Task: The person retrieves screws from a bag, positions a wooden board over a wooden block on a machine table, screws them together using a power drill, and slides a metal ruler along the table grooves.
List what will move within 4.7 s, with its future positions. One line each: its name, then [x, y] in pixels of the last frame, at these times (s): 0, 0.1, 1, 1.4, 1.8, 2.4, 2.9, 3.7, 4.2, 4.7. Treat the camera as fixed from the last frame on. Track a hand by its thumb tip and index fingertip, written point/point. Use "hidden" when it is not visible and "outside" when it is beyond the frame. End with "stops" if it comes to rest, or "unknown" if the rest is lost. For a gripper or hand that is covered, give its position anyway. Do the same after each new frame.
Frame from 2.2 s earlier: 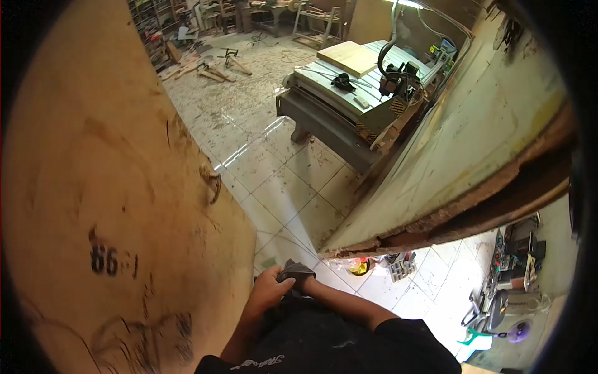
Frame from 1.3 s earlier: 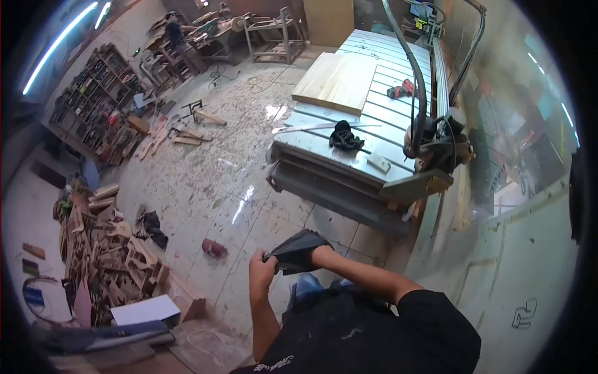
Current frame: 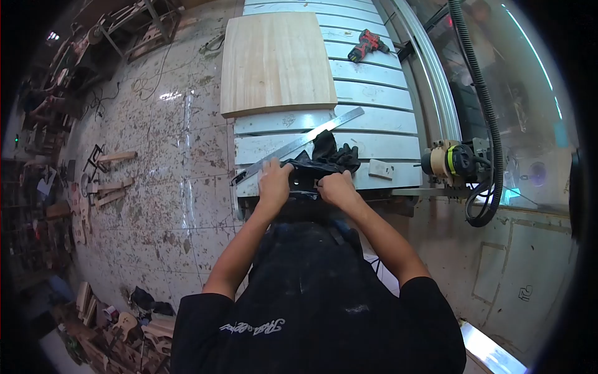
black plastic bag: [306, 178] [306, 178] [299, 172] [298, 174] [300, 170] [296, 166] stops
left hand: [288, 182]/[286, 170] [289, 186]/[291, 173] [285, 177]/[280, 167] [282, 175]/[277, 165] [287, 181]/[279, 168] [283, 174]/[277, 158] [279, 170]/[274, 159] [279, 170]/[274, 164] [280, 170]/[273, 164] [282, 175]/[276, 168]
right hand: [322, 188]/[323, 189] [324, 189]/[324, 190] [320, 187]/[317, 176] [319, 186]/[316, 183] [320, 186]/[321, 179] [312, 183]/[308, 181] [305, 171]/[308, 166] [309, 165]/[314, 166] [306, 174]/[310, 171] [305, 170]/[312, 172]

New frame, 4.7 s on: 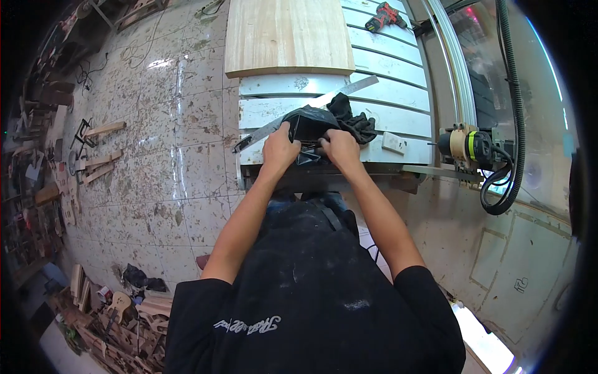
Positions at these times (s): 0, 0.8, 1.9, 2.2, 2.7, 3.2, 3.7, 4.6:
right hand: [320, 138]/[327, 140] [325, 144]/[330, 140] [335, 129]/[334, 136] [308, 138]/[313, 137] [333, 133]/[330, 136] [316, 135]/[323, 133] [321, 130]/[322, 133] [308, 43]/[308, 37]

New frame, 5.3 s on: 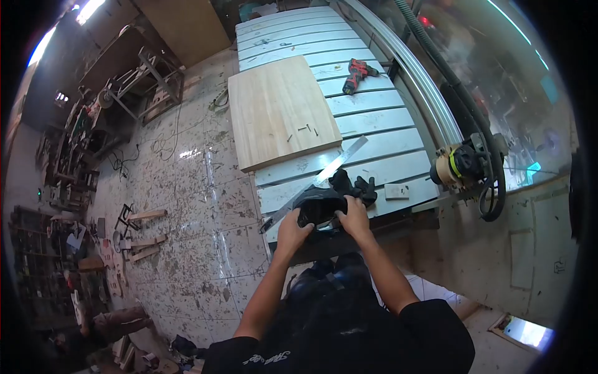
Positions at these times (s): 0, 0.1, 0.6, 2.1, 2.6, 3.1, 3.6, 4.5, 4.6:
black plastic bag: [320, 207] [322, 203] [332, 202] [487, 336] [509, 344] [520, 305] [509, 245] hidden hidden
left hand: [312, 225]/[301, 211] [309, 219]/[300, 205] [299, 216]/[303, 202] [484, 335]/[482, 333] [517, 334]/[509, 337] [523, 300]/[518, 299] [471, 323]/[468, 321] [483, 328]/[482, 329] [480, 326]/[479, 326]
right hand: [339, 208]/[345, 197] [345, 203]/[347, 194] [364, 210]/[362, 193] [486, 352]/[493, 337] [508, 348]/[509, 345] [520, 312]/[522, 306] [509, 251]/[510, 244] [482, 250]/[479, 247] [486, 261]/[482, 258]

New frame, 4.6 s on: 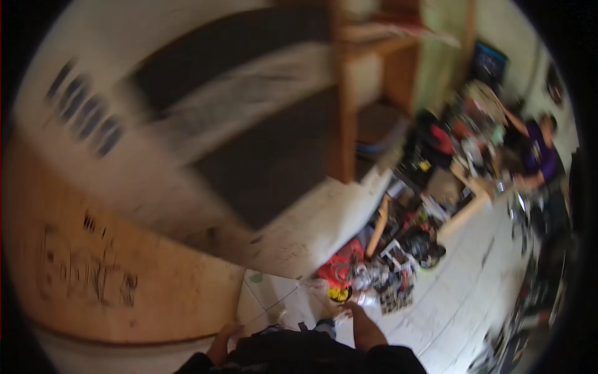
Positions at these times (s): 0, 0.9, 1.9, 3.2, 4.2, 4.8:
brown wooden door: [112, 276] [112, 276] [178, 209] [156, 283] stops
left hand: [244, 323]/[244, 328] [205, 290]/[208, 295] [210, 206]/[207, 212] [255, 212]/[258, 219] [191, 180]/[192, 185] [205, 149]/[206, 154]
right hand: [334, 305]/[337, 307] [248, 284]/[255, 285] [254, 176]/[258, 180] [272, 166]/[276, 167] [254, 142]/[259, 145] [249, 127]/[251, 129]

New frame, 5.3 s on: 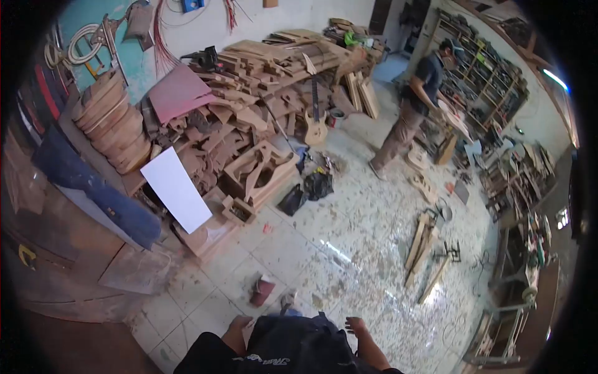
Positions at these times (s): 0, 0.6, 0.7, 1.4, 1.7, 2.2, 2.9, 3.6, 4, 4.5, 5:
wooden board with carved grooves: [259, 51] [259, 51] [259, 51] [259, 51] [268, 42] [269, 38] [272, 37] [349, 286] [425, 368] outside hidden
left hand: [254, 317]/[249, 321] [269, 241]/[264, 237] [268, 240]/[264, 245] [271, 187]/[272, 195] [286, 166]/[288, 173] [297, 164]/[300, 170] [327, 229]/[326, 234] [374, 299]/[354, 293] [425, 337]/[417, 343] outside outside
right hand: [346, 317]/[345, 318] [359, 217]/[355, 221] [348, 192]/[348, 194] [293, 68]/[292, 70] [286, 55]/[282, 58] [277, 47]/[274, 47] [312, 63]/[306, 62] [319, 233]/[311, 242] [383, 349]/[384, 353] outside outside

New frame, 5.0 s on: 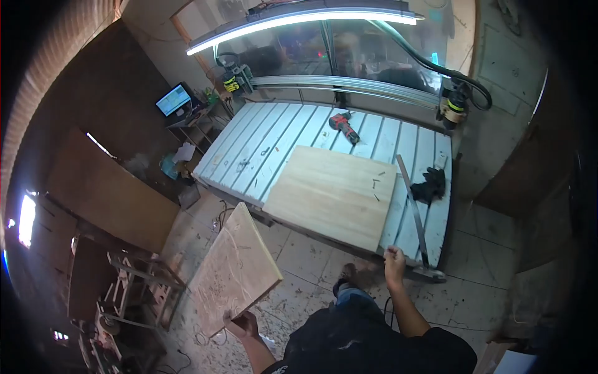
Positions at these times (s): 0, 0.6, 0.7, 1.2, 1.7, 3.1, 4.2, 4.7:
small bunch of dark screws: [377, 184] [377, 184] [377, 184] [376, 182] hidden [346, 202] [309, 131] [311, 131]
wooden board with carved grooves: [234, 271] [230, 192] [235, 183] [250, 171] stops
left hand: [225, 311]/[227, 299] [225, 194]/[230, 192] [231, 181]/[236, 178] [259, 161]/[265, 163] [246, 158]/[256, 155] [348, 193]/[356, 197] [310, 128]/[310, 127] [310, 129]/[313, 125]
right hand: [386, 251]/[389, 247] [375, 201]/[388, 194] [376, 199]/[388, 193] [377, 168]/[385, 163] [370, 187]/[373, 181] [344, 195]/[346, 189] [354, 211]/[368, 199] [353, 212]/[368, 200]

